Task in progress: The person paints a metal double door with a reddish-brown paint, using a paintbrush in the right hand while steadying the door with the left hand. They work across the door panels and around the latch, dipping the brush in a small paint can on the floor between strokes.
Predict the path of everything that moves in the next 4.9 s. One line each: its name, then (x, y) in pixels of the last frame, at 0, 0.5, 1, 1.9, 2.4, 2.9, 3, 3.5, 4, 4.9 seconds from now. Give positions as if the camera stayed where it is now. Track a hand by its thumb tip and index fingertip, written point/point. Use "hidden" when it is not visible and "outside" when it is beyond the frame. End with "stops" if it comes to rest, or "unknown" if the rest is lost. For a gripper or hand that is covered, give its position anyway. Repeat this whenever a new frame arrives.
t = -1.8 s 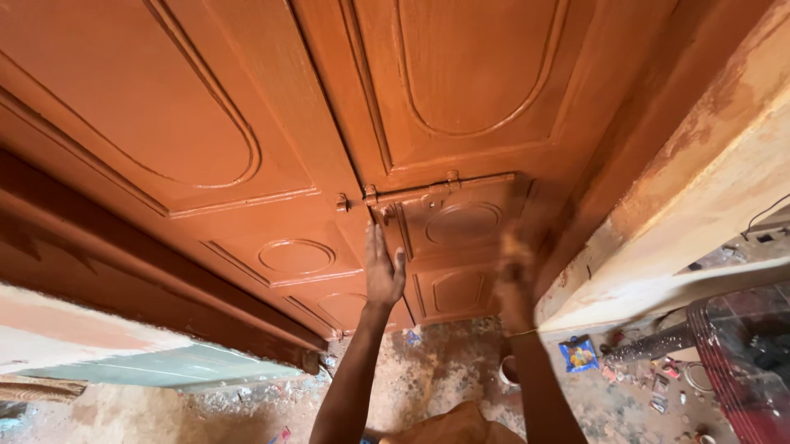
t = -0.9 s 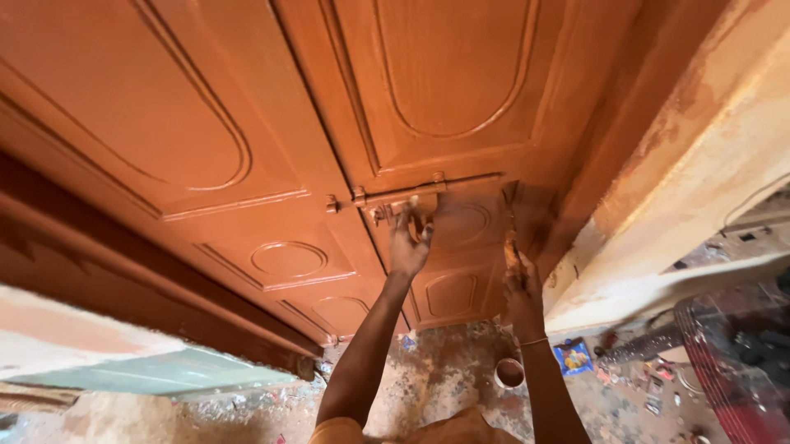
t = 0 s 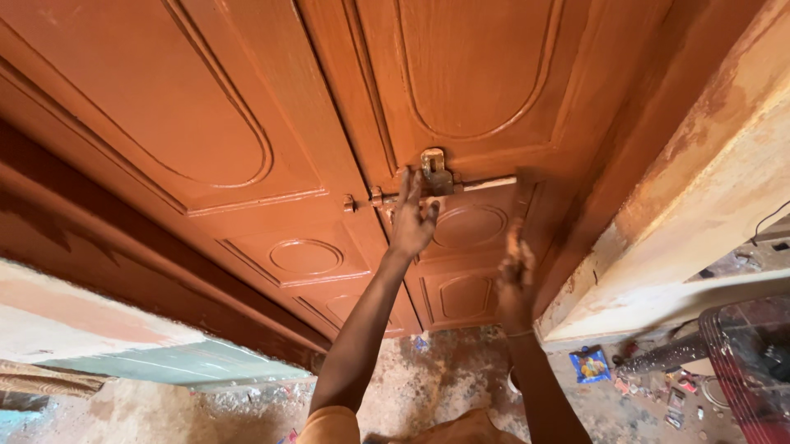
wide paintbrush with wooden handle: (518, 220) (430, 242) (498, 217) (439, 217) (375, 210) (408, 211) (387, 217) (416, 209) (408, 209) (362, 227)
left hand: (435, 203)/(418, 169) (413, 220)/(394, 188) (397, 227)/(368, 198) (351, 228)/(328, 201) (325, 212)/(304, 182) (321, 213)/(300, 184) (323, 214)/(302, 186) (334, 211)/(318, 184) (340, 208)/(323, 180) (330, 214)/(312, 186)
right hand: (507, 260)/(517, 243) (455, 271)/(449, 259) (486, 240)/(484, 234) (427, 235)/(431, 230) (385, 241)/(391, 224) (399, 241)/(408, 225) (392, 239)/(387, 232) (424, 224)/(422, 217) (403, 226)/(409, 223) (372, 248)/(373, 243)

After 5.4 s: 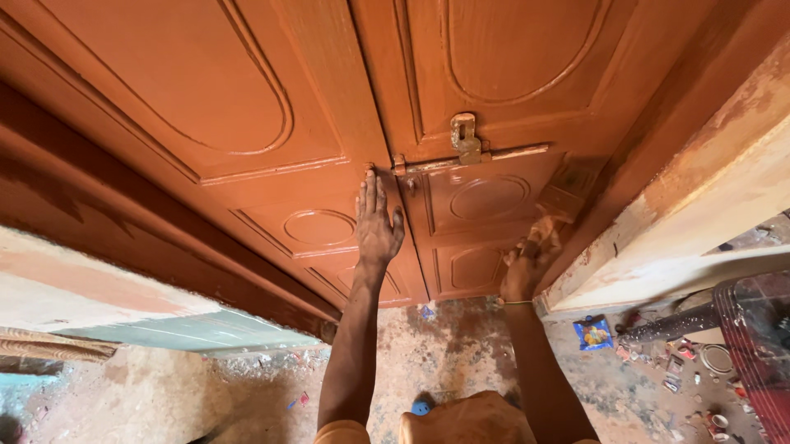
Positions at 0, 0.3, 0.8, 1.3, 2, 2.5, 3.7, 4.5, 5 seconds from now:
wide paintbrush with wooden handle: (555, 210) (429, 222) (553, 213) (457, 218) (434, 218) (427, 216) (515, 212) (422, 216) (420, 219)
left hand: (395, 209)/(377, 175) (394, 210)/(376, 177) (393, 207)/(376, 175) (392, 210)/(375, 176) (392, 209)/(375, 176) (389, 208)/(372, 176) (387, 209)/(370, 177) (373, 220)/(361, 183) (372, 220)/(359, 184)
right hand: (530, 231)/(537, 225) (438, 248)/(436, 238) (523, 231)/(540, 222) (467, 242)/(464, 227) (447, 250)/(449, 228) (433, 249)/(437, 226) (503, 247)/(509, 235) (437, 262)/(436, 237) (446, 253)/(435, 228)

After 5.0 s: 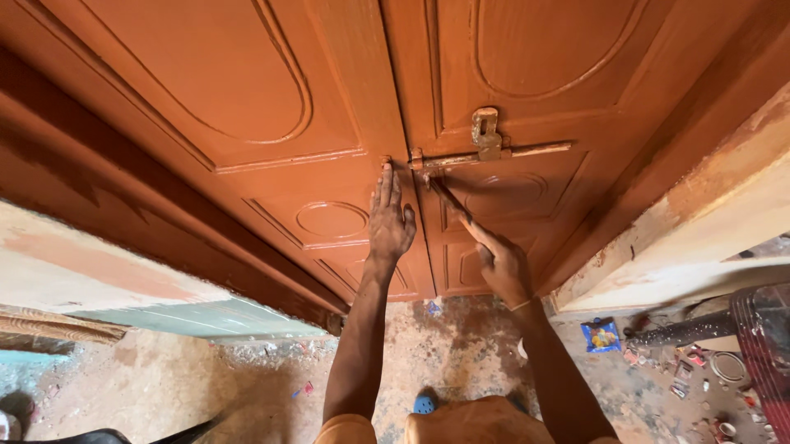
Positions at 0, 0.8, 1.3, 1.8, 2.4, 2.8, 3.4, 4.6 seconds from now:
wide paintbrush with wooden handle: (458, 210) (483, 222) (490, 199) (557, 209) (464, 220) (527, 209) (474, 218) (457, 225)
right hand: (483, 246)/(473, 219) (497, 240)/(486, 221) (494, 235)/(491, 222) (552, 242)/(549, 229) (478, 254)/(471, 238) (506, 234)/(507, 227) (490, 270)/(490, 249) (481, 272)/(479, 248)

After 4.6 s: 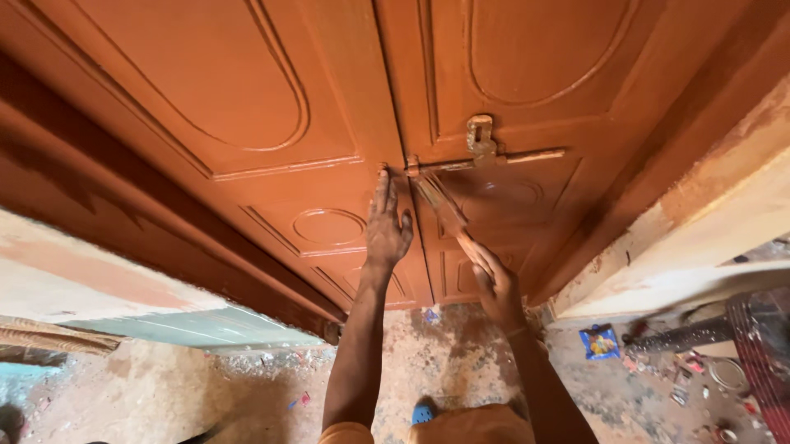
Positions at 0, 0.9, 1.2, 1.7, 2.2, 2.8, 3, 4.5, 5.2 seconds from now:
wide paintbrush with wooden handle: (454, 222) (495, 224) (682, 211) (553, 224) (652, 204) (724, 199) (696, 185) (616, 231) (609, 215)
left hand: (404, 215)/(390, 180) (438, 205)/(421, 172) (451, 208)/(433, 174) (473, 209)/(452, 173) (486, 209)/(464, 172) (486, 211)/(466, 172) (489, 207)/(467, 169) (485, 210)/(468, 170) (479, 210)/(459, 172)
right hand: (478, 267)/(475, 244) (517, 263)/(514, 242) (647, 241)/(667, 227) (585, 266)/(577, 239) (645, 250)/(656, 224) (703, 243)/(716, 224) (692, 246)/(687, 225) (629, 264)/(620, 252) (624, 256)/(610, 247)

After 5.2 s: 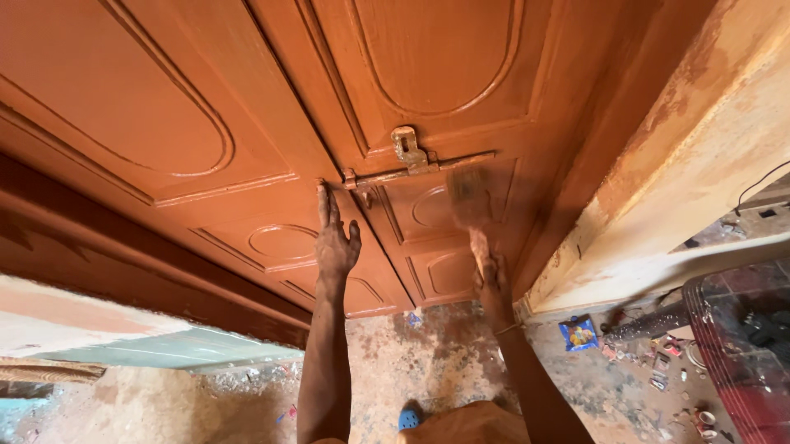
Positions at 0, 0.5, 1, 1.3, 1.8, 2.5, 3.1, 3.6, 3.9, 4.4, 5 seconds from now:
wide paintbrush with wooden handle: (474, 218) (468, 201) (439, 238) (408, 220) (346, 227) (293, 205) (294, 253) (215, 222) (264, 289) (207, 205) (298, 227)
left hand: (352, 223)/(328, 189) (346, 225)/(321, 191) (332, 228)/(308, 194) (322, 229)/(295, 191) (306, 236)/(280, 198) (286, 240)/(259, 198) (259, 245)/(238, 199) (232, 267)/(211, 231) (226, 265)/(199, 231) (208, 254)/(183, 225) (251, 243)/(224, 213)
right hand: (486, 256)/(479, 248) (486, 247)/(477, 235) (448, 267)/(443, 260) (422, 258)/(417, 248) (361, 265)/(361, 253) (308, 261)/(305, 238) (299, 276)/(299, 272) (228, 276)/(232, 246) (273, 311)/(274, 291) (205, 267)/(222, 241) (298, 277)/(303, 260)

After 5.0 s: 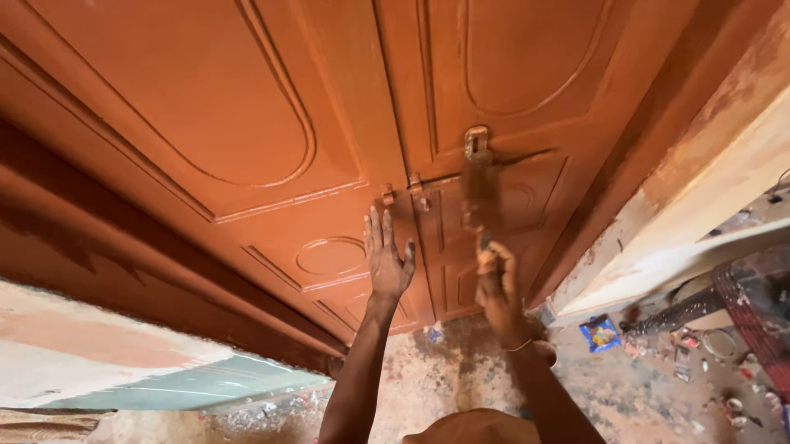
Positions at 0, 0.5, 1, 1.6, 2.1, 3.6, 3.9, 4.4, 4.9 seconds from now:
wide paintbrush with wooden handle: (481, 216) (548, 151) (547, 180) (555, 158) (517, 221) (669, 323) (628, 332) (584, 362) (573, 355)
left hand: (410, 240)/(384, 210) (488, 209)/(454, 173) (495, 206)/(465, 170) (482, 217)/(452, 182) (477, 232)/(447, 198) (619, 317)/(592, 280) (587, 325)/(565, 292) (566, 357)/(551, 329) (563, 357)/(552, 330)
right hand: (490, 265)/(486, 250) (571, 192)/(557, 168) (556, 218)/(549, 200) (576, 212)/(561, 190) (522, 259)/(519, 246) (679, 362)/(682, 341) (635, 363)/(637, 343) (591, 367)/(584, 355) (572, 358)/(573, 351)

